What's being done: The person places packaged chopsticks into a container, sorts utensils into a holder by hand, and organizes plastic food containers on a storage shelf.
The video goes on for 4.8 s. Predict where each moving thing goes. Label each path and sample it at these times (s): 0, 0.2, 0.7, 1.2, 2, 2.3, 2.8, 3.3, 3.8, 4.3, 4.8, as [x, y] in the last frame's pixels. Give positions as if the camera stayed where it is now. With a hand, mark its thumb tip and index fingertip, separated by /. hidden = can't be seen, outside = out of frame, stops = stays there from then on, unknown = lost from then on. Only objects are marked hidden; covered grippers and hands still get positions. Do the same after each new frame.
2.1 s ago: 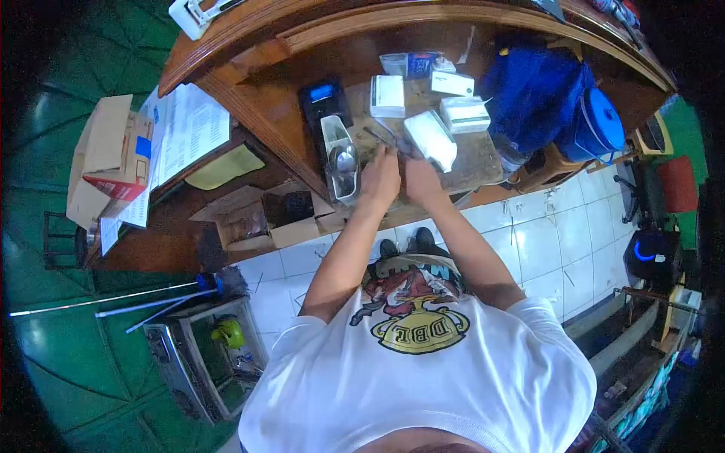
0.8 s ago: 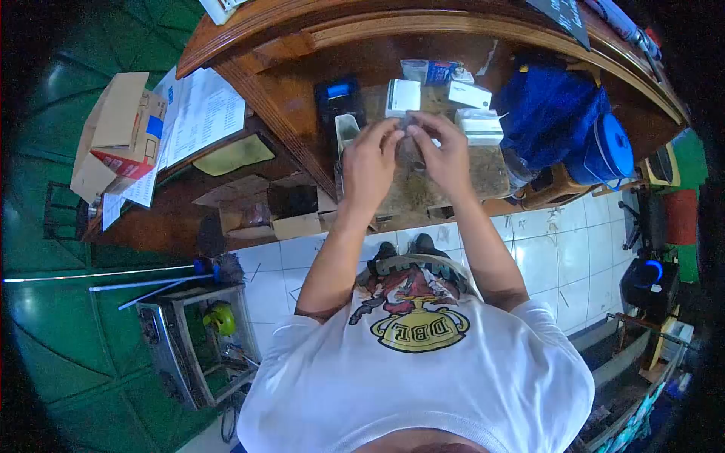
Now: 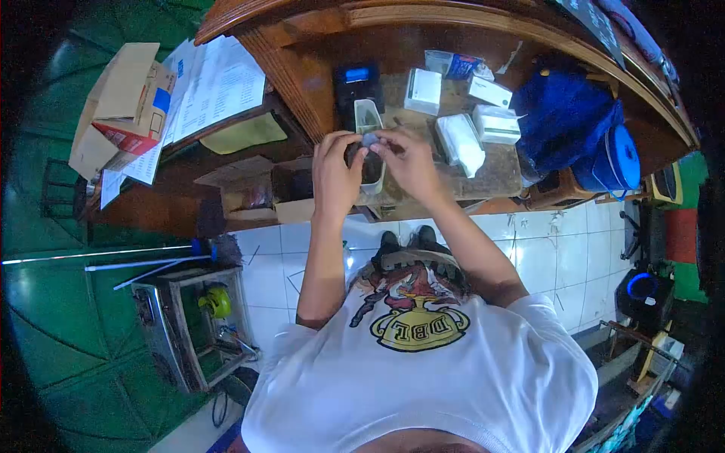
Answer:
metal spoon: [399, 125] [399, 125] [399, 125] [399, 125] [422, 138] [429, 141] [442, 102] [385, 114] [369, 134] [365, 144] [370, 147]
left hand: [362, 151]/[357, 139] [361, 158]/[356, 143] [398, 153]/[398, 142] [420, 174]/[424, 159] [415, 172]/[419, 157] [421, 164]/[422, 155] [428, 117]/[420, 106] [378, 125]/[370, 116] [365, 146]/[357, 138] [365, 156]/[358, 144] [363, 158]/[359, 142]
right hand: [378, 148]/[376, 131] [376, 156]/[377, 139] [423, 158]/[424, 142] [435, 174]/[431, 163] [432, 177]/[429, 164] [436, 165]/[433, 157] [441, 113]/[433, 97] [390, 119]/[380, 107] [375, 140]/[366, 130] [373, 148]/[366, 137] [375, 154]/[370, 140]

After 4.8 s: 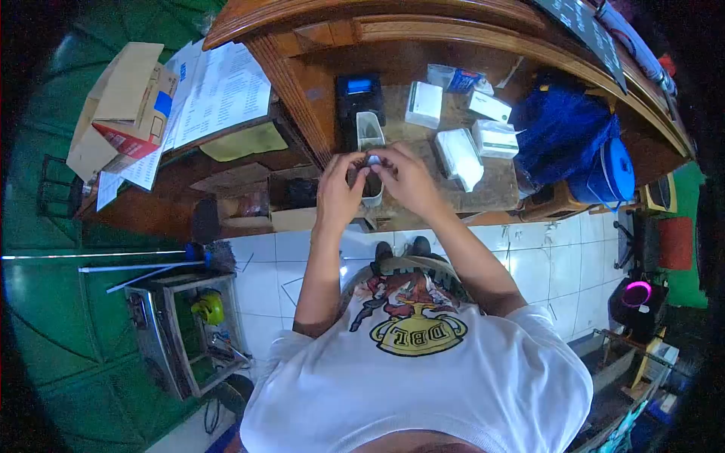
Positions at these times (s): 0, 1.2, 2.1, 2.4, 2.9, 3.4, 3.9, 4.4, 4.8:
left hand: [365, 172]/[361, 156] [368, 173]/[364, 159] [412, 227]/[410, 219] [399, 265]/[396, 257] [335, 358]/[325, 354] [365, 382]/[357, 384] [385, 412]/[381, 414] [411, 449]/[408, 450] outside
right hand: [378, 169]/[373, 154] [403, 166]/[403, 146] [436, 217]/[433, 203] [419, 250]/[414, 243] [322, 318]/[313, 311] [331, 363]/[324, 363] [360, 401]/[356, 405] [386, 442]/[383, 444] outside

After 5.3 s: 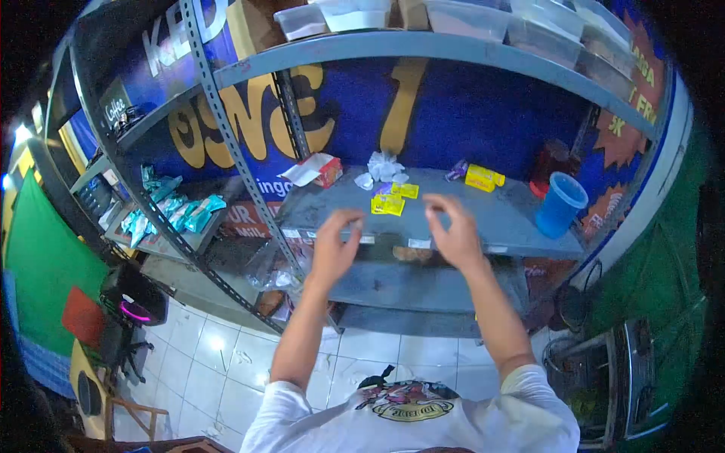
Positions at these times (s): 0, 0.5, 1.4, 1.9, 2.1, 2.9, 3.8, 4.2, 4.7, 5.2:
left hand: [357, 225]/[360, 218] [307, 18]/[309, 10] outside outside outside outside outside outside outside outside
right hand: [431, 213]/[429, 198] [378, 8]/outside outside [359, 0]/outside [344, 0]/outside outside outside outside outside outside

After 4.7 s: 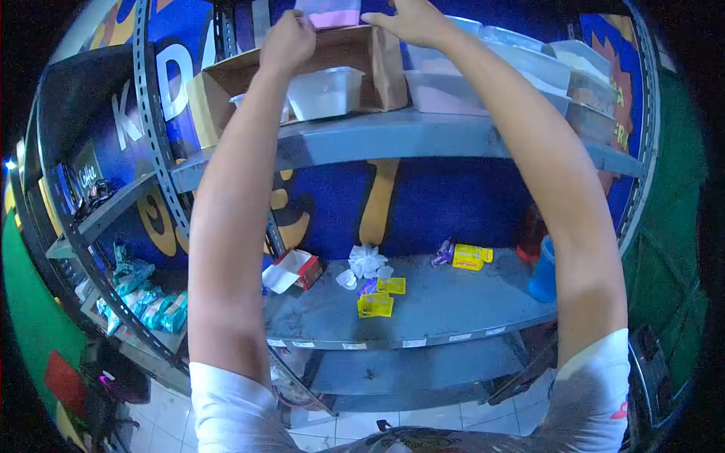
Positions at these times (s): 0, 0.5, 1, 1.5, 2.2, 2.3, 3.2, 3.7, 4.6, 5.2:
clear tub of pink powder: [330, 14] [323, 10] outside outside [538, 32] [536, 34] [540, 40] stops
clear tub of white powder: [324, 94] [324, 94] [324, 94] [324, 94] [324, 94] [324, 94] [324, 94] [338, 96] [359, 27] [456, 15]
left hand: [302, 26]/[298, 12] [306, 36]/[312, 13] [308, 8]/[280, 1] outside [526, 33]/outside [529, 41]/[497, 5] [346, 27]/[342, 30] [295, 75]/[306, 70] [315, 5]/[322, 10] [422, 13]/outside
right hand: [366, 14]/outside [323, 5]/outside outside outside [568, 38]/[565, 22] [568, 41]/[564, 24] [361, 55]/[366, 42] [374, 71]/[358, 67] [392, 18]/outside [491, 11]/outside

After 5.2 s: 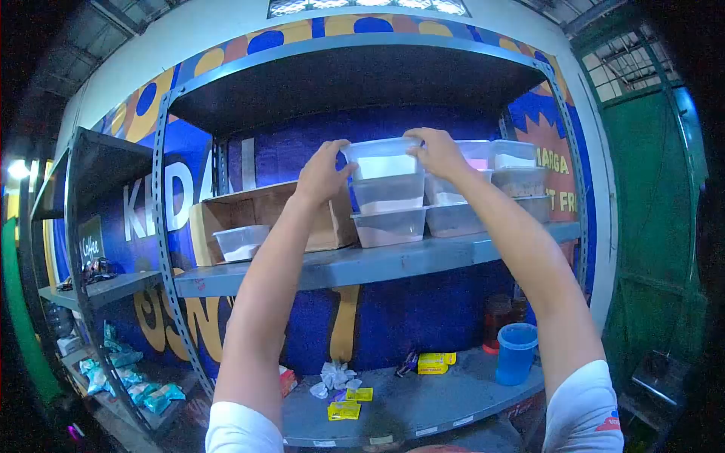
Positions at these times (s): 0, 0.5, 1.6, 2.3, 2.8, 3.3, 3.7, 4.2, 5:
clear tub of pale lilac powder: [241, 242] [241, 242] [254, 242] [270, 231] [368, 129] [507, 121] [513, 125] [503, 130] hidden
left hand: [354, 166]/[345, 144] [353, 169]/[349, 143] [246, 207]/[257, 211] [260, 230]/[247, 222] [352, 134]/[321, 120] [491, 119]/[466, 104] [497, 124]/[475, 110] [492, 132]/[474, 125] [495, 154]/[480, 151]
right hand: [407, 150]/[405, 135] [409, 159]/[407, 142] [255, 236]/[284, 219] [292, 221]/[300, 209] [403, 120]/[400, 103] [520, 116]/[517, 103] [521, 118]/[522, 110] [509, 130]/[512, 128] [512, 149]/[518, 146]

